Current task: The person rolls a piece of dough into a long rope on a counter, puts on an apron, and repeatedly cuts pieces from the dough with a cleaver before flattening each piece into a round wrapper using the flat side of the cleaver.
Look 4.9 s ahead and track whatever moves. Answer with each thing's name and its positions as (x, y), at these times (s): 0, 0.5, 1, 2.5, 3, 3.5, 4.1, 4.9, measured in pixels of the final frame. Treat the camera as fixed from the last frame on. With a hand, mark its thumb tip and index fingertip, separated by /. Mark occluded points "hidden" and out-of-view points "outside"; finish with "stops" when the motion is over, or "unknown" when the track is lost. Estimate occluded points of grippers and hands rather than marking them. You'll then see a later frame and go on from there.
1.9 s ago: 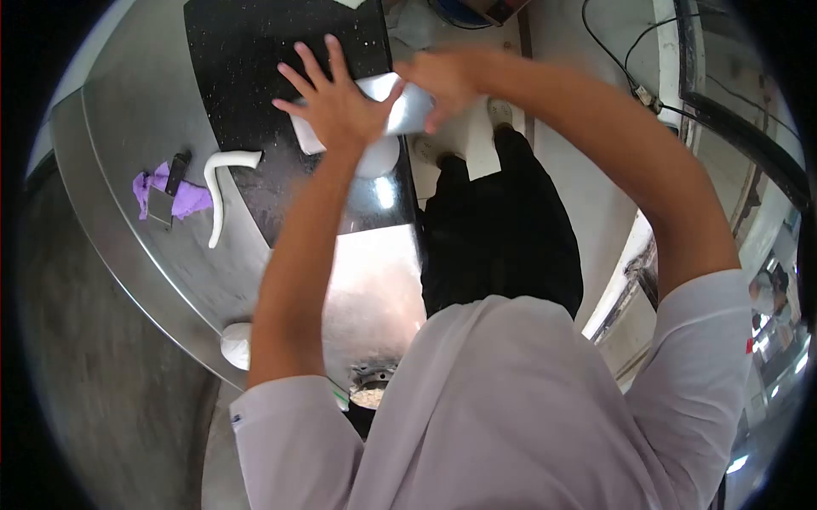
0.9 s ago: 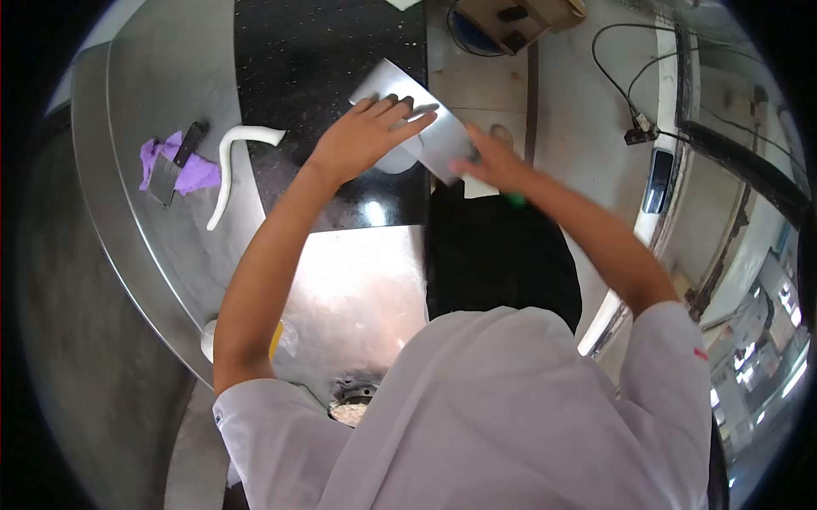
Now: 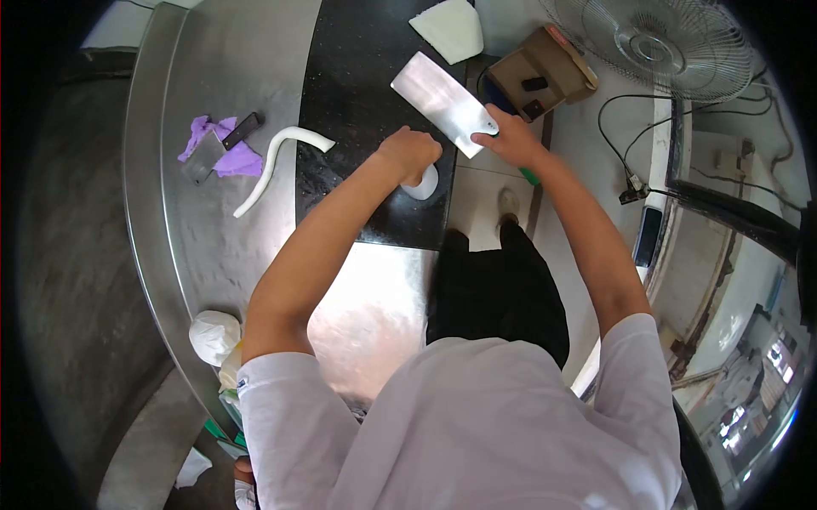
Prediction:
green-handled cleaver: (449, 107) (450, 120) (448, 120) (393, 134) (320, 105) (349, 121) (391, 21) (429, 16)
white dough rope: (273, 149) (273, 149) (273, 149) (273, 149) (273, 149) (273, 149) (272, 164) (322, 56)
round dough wrapper: (421, 182) (417, 177) (417, 180) (323, 223) stops
left hand: (412, 166)/(423, 161) (415, 152)/(423, 145) (422, 154)/(433, 150) (291, 237)/(282, 232) (324, 149)/(309, 152) (319, 155)/(308, 160) (301, 120)/(294, 121) (333, 123)/(326, 114)
right hand: (475, 133)/(483, 115) (470, 150)/(475, 130) (466, 152)/(473, 132) (437, 147)/(445, 128) (349, 69)/(340, 59) (387, 116)/(363, 93) (420, 44)/(413, 23) (456, 40)/(456, 25)

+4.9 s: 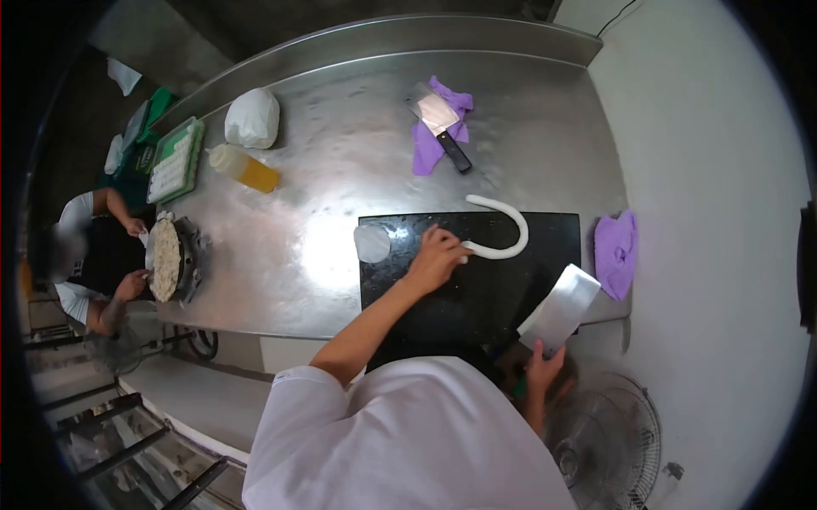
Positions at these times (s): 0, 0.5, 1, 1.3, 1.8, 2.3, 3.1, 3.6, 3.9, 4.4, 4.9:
green-handled cleaver: (558, 312) (522, 289) (473, 310) (463, 387) (471, 405) (559, 385) (542, 330) (474, 412) (421, 435) (425, 399) (425, 334)
white dough piece: hidden (400, 286) (371, 321) (414, 330) stops
left hand: (463, 257)/(470, 251) (399, 283)/(400, 272) (370, 316)/(373, 313) (412, 334)/(425, 324) (471, 319)/(477, 294) (460, 338)/(469, 304) (450, 351)/(459, 325) (496, 307)/(505, 292) (467, 330)/(481, 306) (455, 255)/(453, 238) (439, 347)/(464, 313)
right hand: (538, 336)/(552, 332) (507, 317)/(520, 309) (446, 337)/(461, 337) (428, 401)/(440, 405) (440, 413)/(448, 413) (532, 393)/(529, 388) (532, 339)/(523, 346) (457, 418)/(447, 418) (405, 437)/(399, 437) (406, 414)/(418, 413) (407, 359)/(437, 356)

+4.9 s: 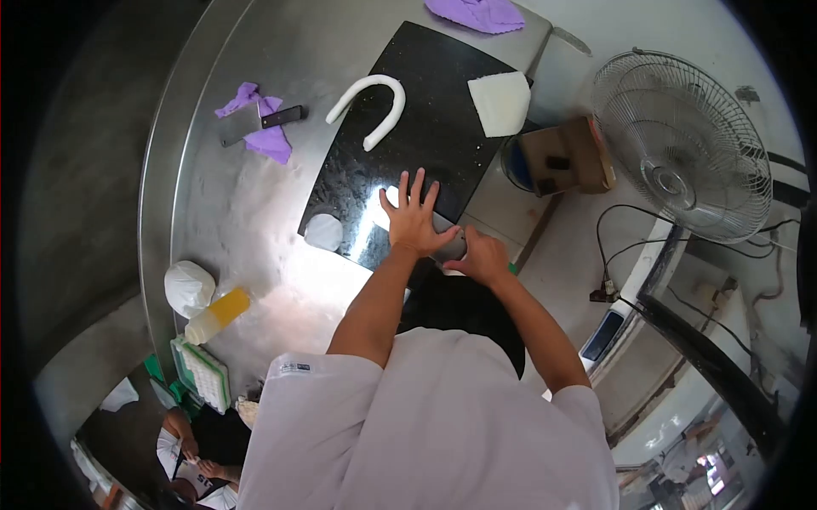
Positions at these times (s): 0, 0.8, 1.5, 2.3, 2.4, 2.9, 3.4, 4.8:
green-handled cleaver: (434, 232) (433, 202) (435, 230) (438, 202) (432, 229) (439, 228) (443, 217) (453, 178)
left hand: (455, 226)/(434, 181) (457, 194)/(456, 145) (462, 247)/(480, 199) (465, 199)/(461, 146) (462, 227)/(465, 174) (468, 224)/(468, 168) (473, 218)/(467, 158) (478, 178)/(474, 120)
right hand: (449, 264)/(465, 233) (432, 243)/(460, 210) (432, 275)/(458, 245) (454, 245)/(468, 205) (449, 265)/(465, 228) (464, 260)/(474, 223) (468, 257)/(478, 219) (474, 219)/(488, 180)

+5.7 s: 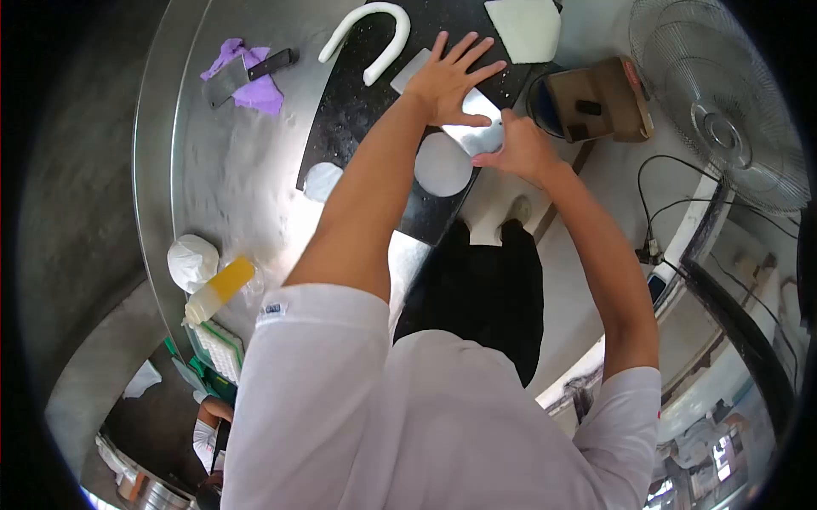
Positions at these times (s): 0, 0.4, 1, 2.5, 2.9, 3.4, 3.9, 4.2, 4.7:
green-handled cleaver: (460, 107) (458, 104) (475, 143) (442, 259) (472, 240) (440, 170) (443, 80) (428, 80) (407, 122)
round dough wrapper: (322, 181) (322, 181) (322, 181) (322, 181) (322, 181) (329, 180) (336, 180) (327, 182) (321, 246)
white dough piece: (443, 164) (443, 164) (443, 164) (421, 138) (343, 158) (326, 180) (332, 174) (324, 178) (317, 247)
left hand: (484, 123)/(505, 67) (488, 114)/(500, 53) (440, 168)/(480, 170) (423, 122)/(426, 110) (332, 157)/(329, 146) (304, 188)/(293, 184) (322, 187)/(313, 193) (311, 188)/(306, 192) (320, 244)/(313, 247)
right hand: (478, 167)/(504, 129) (484, 156)/(507, 116) (489, 193)/(496, 165) (468, 286)/(482, 266) (480, 281)/(495, 262) (476, 207)/(482, 192) (486, 103)/(491, 97) (470, 103)/(474, 96) (444, 148)/(451, 139)

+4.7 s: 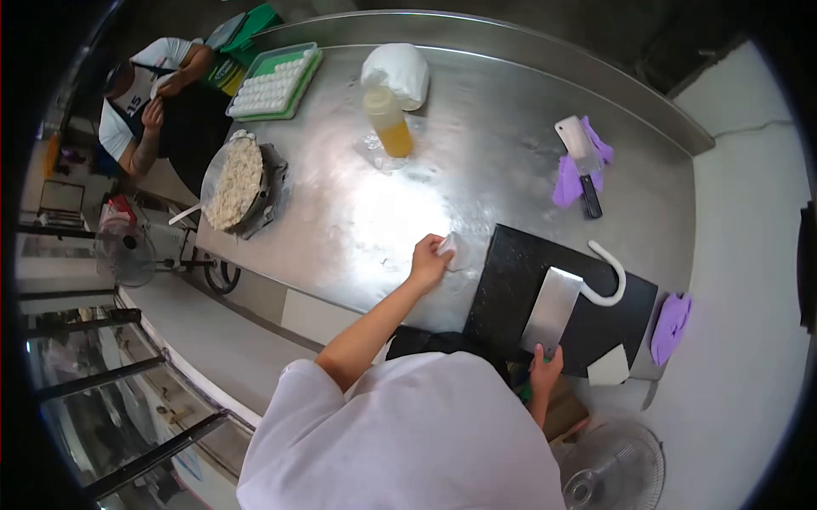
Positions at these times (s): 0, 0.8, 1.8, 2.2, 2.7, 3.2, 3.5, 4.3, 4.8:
green-handled cleaver: (551, 314) (499, 279) (585, 327) (587, 317) (577, 348) (533, 410) (514, 416) (615, 417) (618, 383)
white dough piece: hidden hidden hidden (597, 292) (552, 299) (541, 329) (534, 346) stops
left hand: (454, 251)/(449, 242) (265, 109)/(267, 114) (559, 277)/(574, 276) (580, 286)/(589, 281) (542, 294)/(545, 288) (526, 332)/(532, 336) (521, 335)/(541, 319) (537, 373)/(566, 341) (537, 377)/(557, 345)
right hand: (538, 342)/(542, 343) (490, 307)/(495, 313) (573, 355)/(581, 358) (573, 345)/(582, 342) (555, 367)/(564, 366) (507, 417)/(508, 421) (488, 416)/(486, 421) (599, 416)/(597, 411) (605, 384)/(596, 385)

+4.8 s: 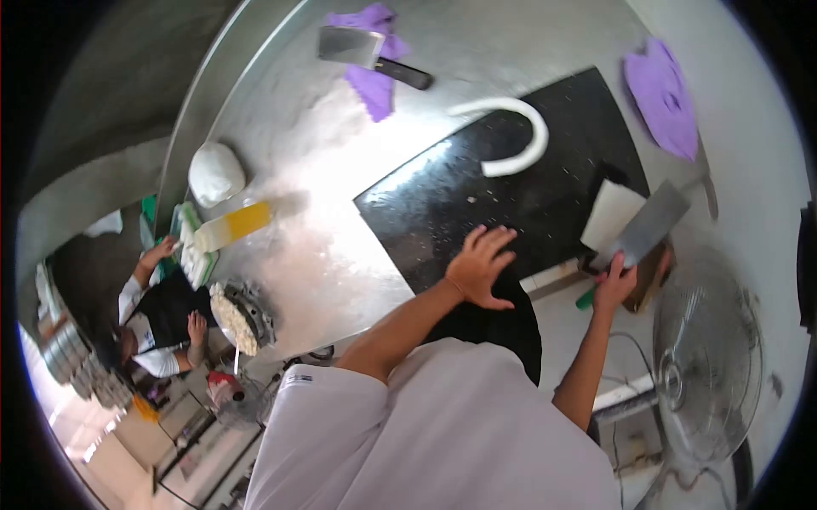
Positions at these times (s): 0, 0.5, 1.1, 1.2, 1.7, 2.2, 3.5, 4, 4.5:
green-handled cleaver: (641, 231) (608, 292) (527, 382) (527, 377) (533, 369) (530, 362) (512, 374) (511, 382) (513, 381)
white dough piece: (441, 306) (441, 306) (441, 306) (441, 306) (456, 295) (456, 297) (455, 304) stops
left hand: (510, 303)/(511, 252) (495, 283)/(509, 261) (500, 258)/(503, 231) (484, 210)/(484, 190) (452, 272)/(455, 272) (455, 270)/(458, 269) (457, 272)/(458, 258) (456, 269)/(456, 255) (448, 279)/(454, 279)
right hand: (620, 247)/(615, 248) (590, 307)/(582, 319) (504, 390)/(500, 396) (506, 387)/(502, 393) (513, 381)/(510, 387) (510, 373)/(508, 381) (492, 386)/(490, 392) stops

